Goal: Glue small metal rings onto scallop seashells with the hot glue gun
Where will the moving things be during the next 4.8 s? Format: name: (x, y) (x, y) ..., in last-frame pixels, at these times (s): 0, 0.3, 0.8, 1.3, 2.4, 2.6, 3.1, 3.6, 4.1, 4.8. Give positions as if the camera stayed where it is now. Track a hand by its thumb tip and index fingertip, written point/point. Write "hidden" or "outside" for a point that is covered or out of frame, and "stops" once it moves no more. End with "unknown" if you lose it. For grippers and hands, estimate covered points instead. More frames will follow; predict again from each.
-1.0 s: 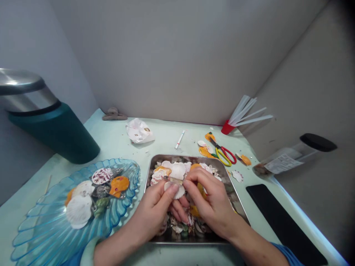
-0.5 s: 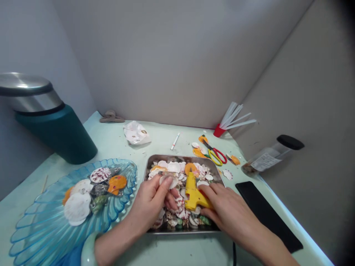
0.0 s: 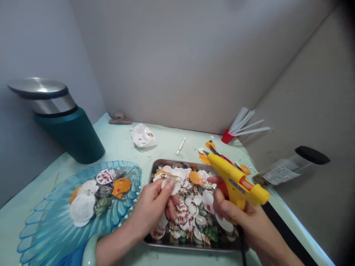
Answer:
white scallop shell with metal pin: (172, 185) (173, 187) (171, 188) (172, 189) (171, 186) (172, 188) (172, 188) (173, 188) (172, 185) (177, 192)
yellow hot glue gun: (236, 185) (214, 202) (206, 207) (206, 209) (207, 210) (206, 211) (207, 212) (211, 214) (204, 201) (198, 207)
left hand: (175, 182)/(177, 201) (176, 181)/(177, 202) (176, 182)/(176, 205) (176, 182)/(176, 205) (174, 180)/(176, 203) (175, 182)/(176, 204) (175, 183)/(176, 204) (177, 188)/(176, 208) (174, 183)/(174, 203) (179, 188)/(179, 210)
right hand: (223, 200)/(212, 183) (204, 223)/(196, 209) (195, 220)/(195, 217) (195, 220)/(200, 223) (194, 217)/(196, 218) (193, 221)/(195, 220) (194, 223)/(195, 219) (196, 225)/(198, 222) (216, 215)/(203, 195) (190, 190)/(190, 196)

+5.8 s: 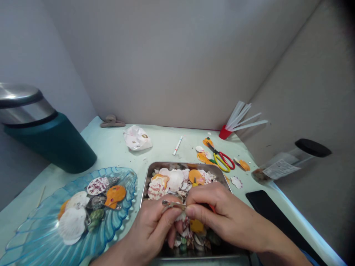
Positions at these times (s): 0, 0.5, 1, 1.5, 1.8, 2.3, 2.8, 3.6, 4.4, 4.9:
white scallop shell with metal pin: (178, 211) (173, 202) (173, 204) (173, 199) (173, 197) (174, 195) (174, 199) (172, 199) (158, 212) (144, 216)
left hand: (178, 207)/(181, 232) (173, 194)/(178, 219) (173, 197)/(177, 225) (175, 197)/(180, 220) (174, 198)/(183, 215) (170, 190)/(169, 194) (173, 190)/(173, 190) (173, 190)/(173, 186) (165, 191)/(174, 181) (163, 198)/(175, 185)
right hand: (186, 210)/(195, 225) (184, 195)/(175, 193) (180, 196)/(174, 196) (184, 195)/(174, 189) (185, 195)/(180, 195) (184, 191)/(182, 197) (183, 194)/(181, 198) (182, 196)/(176, 195) (188, 192)/(183, 195) (189, 189)/(181, 188)

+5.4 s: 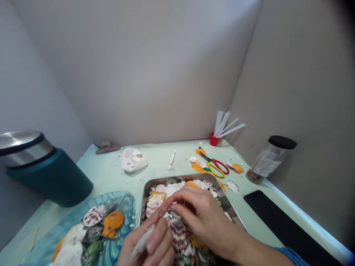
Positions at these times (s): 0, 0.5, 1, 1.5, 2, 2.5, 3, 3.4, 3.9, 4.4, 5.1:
white scallop shell with metal pin: (154, 231) (167, 228) (168, 221) (167, 216) (165, 215) (166, 219) (170, 220) (168, 221) stops
right hand: (174, 204)/(168, 209) (174, 215)/(166, 214) (175, 210)/(165, 210) (177, 208)/(168, 208) (176, 207)/(168, 203) (175, 210)/(172, 214) (175, 206)/(173, 205) (174, 211)/(168, 211) stops

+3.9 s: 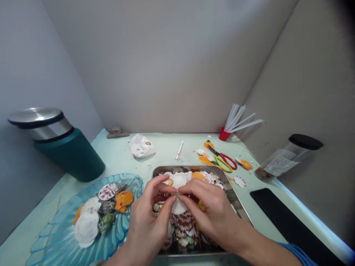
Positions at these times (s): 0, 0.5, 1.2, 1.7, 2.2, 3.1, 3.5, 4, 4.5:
left hand: (171, 196)/(168, 179) (177, 189)/(167, 176) (179, 191)/(170, 180) (175, 191)/(167, 176) (175, 190)/(165, 177) (175, 189)/(162, 176) (174, 189)/(164, 177) (172, 187)/(161, 177) (176, 188)/(164, 180)

